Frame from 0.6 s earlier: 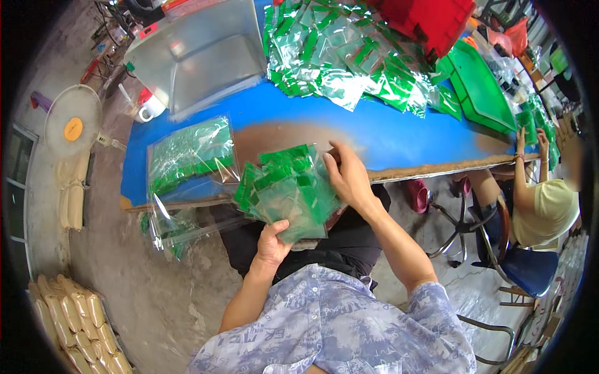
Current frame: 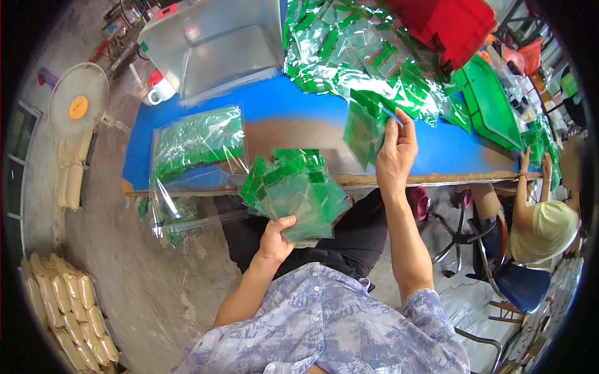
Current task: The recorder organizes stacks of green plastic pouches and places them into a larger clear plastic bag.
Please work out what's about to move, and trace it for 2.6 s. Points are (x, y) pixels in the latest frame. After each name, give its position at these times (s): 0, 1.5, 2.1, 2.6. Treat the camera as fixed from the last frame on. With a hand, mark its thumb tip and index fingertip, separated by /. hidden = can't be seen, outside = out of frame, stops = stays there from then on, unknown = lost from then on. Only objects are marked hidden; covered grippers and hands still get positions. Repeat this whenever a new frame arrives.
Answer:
stack of green and clear plastic pouches: (294, 194) (291, 191) (285, 192) (309, 131)
clear plastic pouch with green header: (367, 127) (351, 152) hidden hidden
left hand: (291, 219)/(294, 201) (300, 209)/(301, 197) (303, 211)/(299, 196) (306, 169)/(299, 132)
right hand: (387, 120)/(386, 110) (378, 124)/(372, 130) (312, 170)/(322, 156) (321, 159)/(333, 110)

